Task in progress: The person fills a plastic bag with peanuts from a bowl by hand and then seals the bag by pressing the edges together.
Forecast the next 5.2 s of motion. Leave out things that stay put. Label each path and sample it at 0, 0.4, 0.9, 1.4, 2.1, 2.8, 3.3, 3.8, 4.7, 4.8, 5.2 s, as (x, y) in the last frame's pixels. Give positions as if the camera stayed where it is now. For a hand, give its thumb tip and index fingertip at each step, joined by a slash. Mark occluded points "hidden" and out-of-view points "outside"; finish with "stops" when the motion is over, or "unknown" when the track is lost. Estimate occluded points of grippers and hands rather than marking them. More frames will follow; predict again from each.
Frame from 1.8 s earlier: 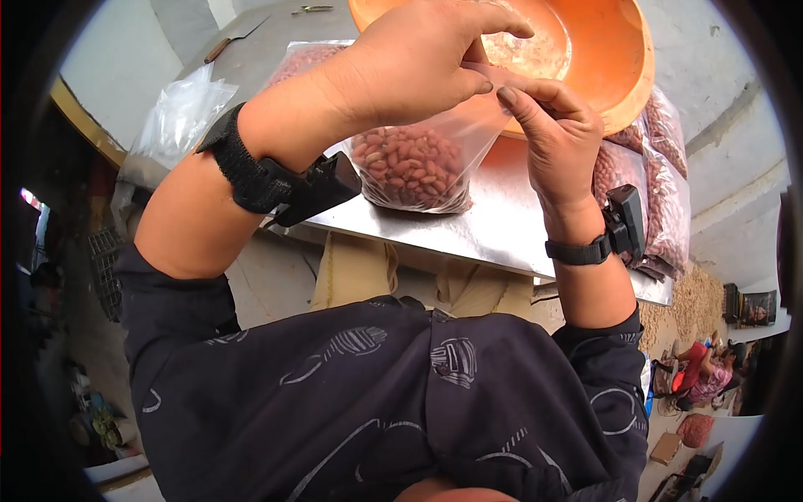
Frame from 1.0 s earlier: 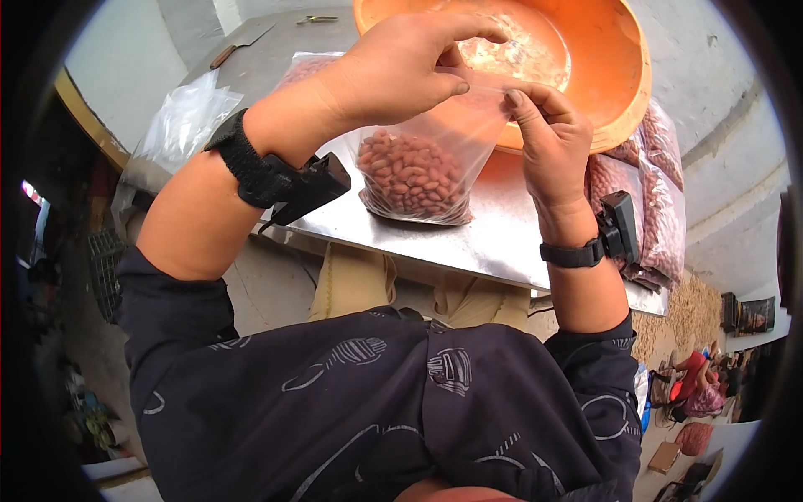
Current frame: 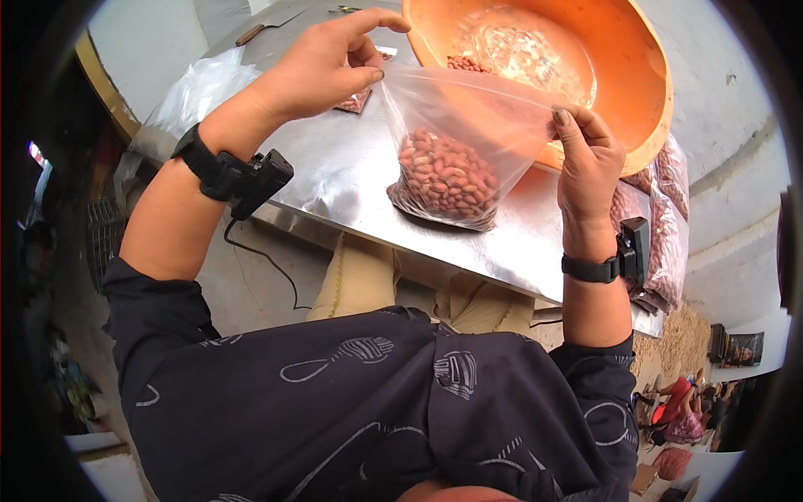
clear zip bag full of peanuts: (454, 148) (456, 146) (457, 155) (456, 155) (456, 158) (458, 160) (467, 165) (496, 172) (457, 150) (459, 146) (464, 147)
left hand: (376, 73)/(409, 31) (362, 70)/(372, 45) (434, 90)/(436, 87) (420, 85)/(414, 87) (411, 95)/(429, 64) (423, 108)/(429, 96) (475, 105)/(489, 74) (511, 121)/(509, 111) (351, 90)/(349, 87) (355, 105)/(359, 88) (434, 209)/(435, 137)
right hand: (560, 113)/(554, 110) (561, 114)/(556, 110) (493, 115)/(495, 72) (531, 115)/(534, 110) (557, 137)/(562, 116) (553, 143)/(562, 118) (551, 139)/(549, 139) (555, 140)/(553, 136) (545, 113)/(542, 110) (549, 110)/(545, 108) (556, 132)/(553, 119)

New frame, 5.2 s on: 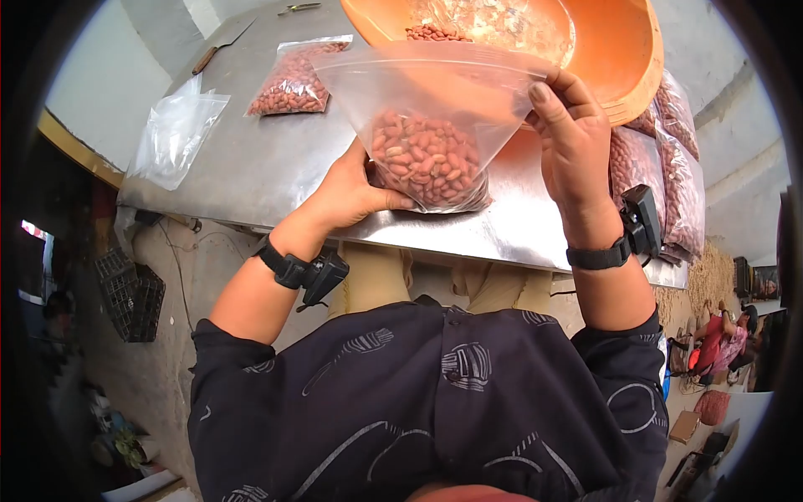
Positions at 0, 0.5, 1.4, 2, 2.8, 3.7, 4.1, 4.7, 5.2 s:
clear zip bag full of peanuts: (429, 128) (473, 144) (721, 157) (660, 90) (663, 90) hidden hidden hidden hidden
clear plastic zip bag: hidden hidden hidden hidden hidden (194, 121) (212, 111) (370, 159) (430, 201)
left hand: (413, 203)/(400, 121) (427, 178)/(426, 146) (498, 211)/(507, 175) (501, 207)/(505, 170) (495, 207)/(503, 167) (194, 158)/(184, 152) (195, 152)/(193, 151) (297, 213)/(299, 206) (367, 247)/(372, 239)
right hand: (532, 88)/(526, 72) (492, 255)/(500, 155) (739, 173)/(734, 151) (676, 88)/(681, 84) (663, 85)/(666, 74) (563, 221)/(559, 205) (565, 236)/(559, 220) (541, 249)/(533, 228) (500, 229)/(507, 190)

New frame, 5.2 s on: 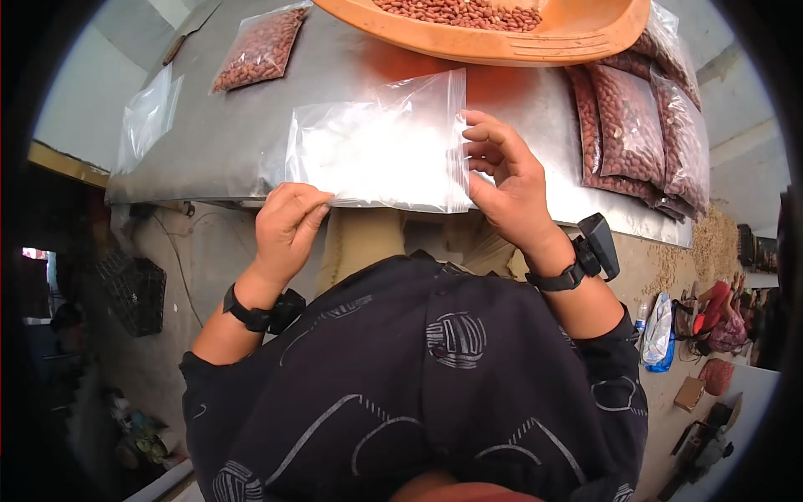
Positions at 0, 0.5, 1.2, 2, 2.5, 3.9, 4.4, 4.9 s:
clear plastic zip bag: (380, 148) (381, 144) (321, 114) (325, 99) (315, 99) (319, 104) (319, 128) (314, 100)
left hand: (322, 205)/(326, 197) (328, 162)/(340, 145) (306, 81)/(305, 94) (311, 52)/(315, 57) (317, 67)/(318, 69) (323, 60)/(328, 70) (319, 70)/(328, 75) (306, 48)/(315, 57)
right hand: (463, 172)/(466, 128) (458, 165)/(453, 142) (397, 134)/(369, 117) outside outside outside (324, 69)/(331, 75) (330, 18)/(331, 20)

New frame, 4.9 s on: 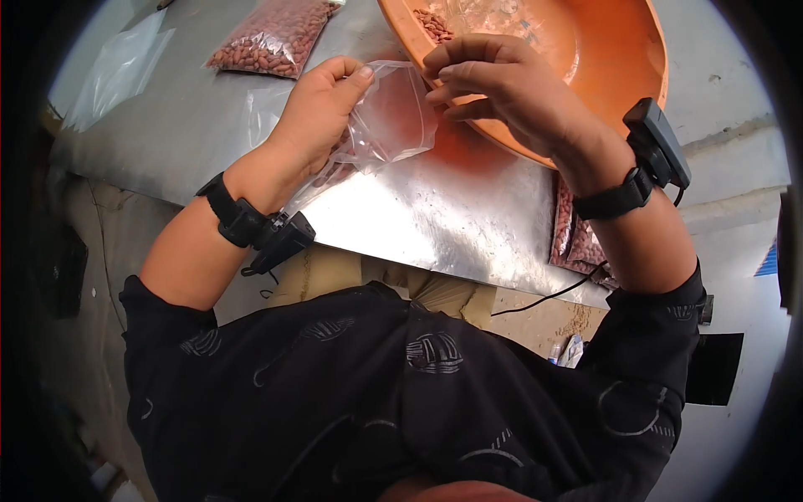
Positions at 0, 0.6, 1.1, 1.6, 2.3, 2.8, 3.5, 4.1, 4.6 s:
clear plastic zip bag: (354, 136) (355, 129) (355, 128) (358, 136) (354, 158) (350, 126) (351, 115) (348, 123) (359, 145)
left hand: (369, 73)/(371, 85) (364, 82)/(367, 94) (362, 81)/(365, 92) (377, 86)/(385, 97) (361, 93)/(370, 101) (350, 65)/(359, 73) (352, 69)/(360, 78) (352, 69)/(361, 79) (375, 86)/(382, 97)
right hand: (444, 73)/(425, 64) (446, 69)/(436, 57) (507, 97)/(501, 93) (513, 67)/(515, 71) (374, 111)/(373, 113) (505, 21)/(494, 14) (476, 98)/(476, 76) (505, 77)/(500, 74) (462, 51)/(454, 50)

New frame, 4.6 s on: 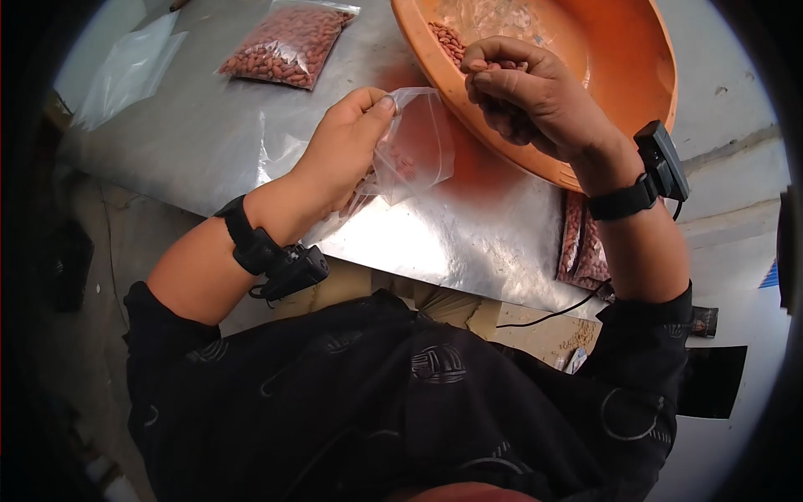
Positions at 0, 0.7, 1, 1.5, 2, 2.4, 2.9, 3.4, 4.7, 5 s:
clear plastic zip bag: (374, 161) (377, 178) (361, 170) (360, 156) (362, 148) (359, 146) (359, 150) (375, 159) (365, 163) (363, 158)
left hand: (391, 102)/(397, 114) (397, 114)/(401, 123) (364, 108)/(377, 114) (335, 122)/(350, 127) (334, 122)/(349, 131) (335, 120)/(351, 131) (337, 121)/(351, 133) (379, 118)/(390, 125) (346, 119)/(363, 117) (341, 128)/(355, 131)
right hand: (480, 72)/(472, 70) (394, 113)/(387, 121) (423, 110)/(408, 112) (546, 134)/(539, 101) (491, 85)/(492, 67) (474, 96)/(471, 75) (504, 89)/(504, 85) (538, 61)/(540, 69) (451, 97)/(432, 93) (545, 75)/(527, 70)

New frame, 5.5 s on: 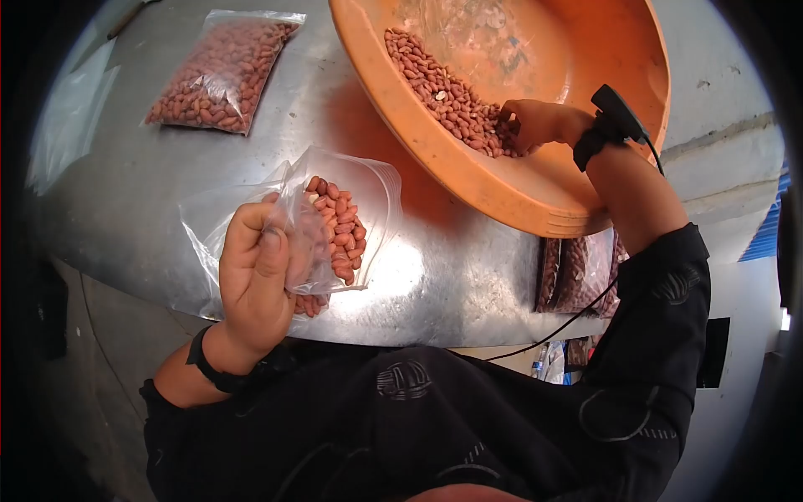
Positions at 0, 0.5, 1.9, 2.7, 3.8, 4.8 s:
clear plastic zip bag: (307, 236) (303, 238) (313, 289) (245, 292) (328, 229) (324, 217)
left hand: (275, 233)/(288, 228) (273, 233)/(291, 225) (285, 230)/(314, 215) (152, 139)/(183, 121) (309, 178)/(326, 173) (311, 176)/(331, 181)
right hand: (519, 150)/(501, 127) (441, 118)/(428, 68) (385, 205)/(393, 201) (334, 263)/(327, 223) (513, 152)/(493, 110) (431, 103)/(420, 78)

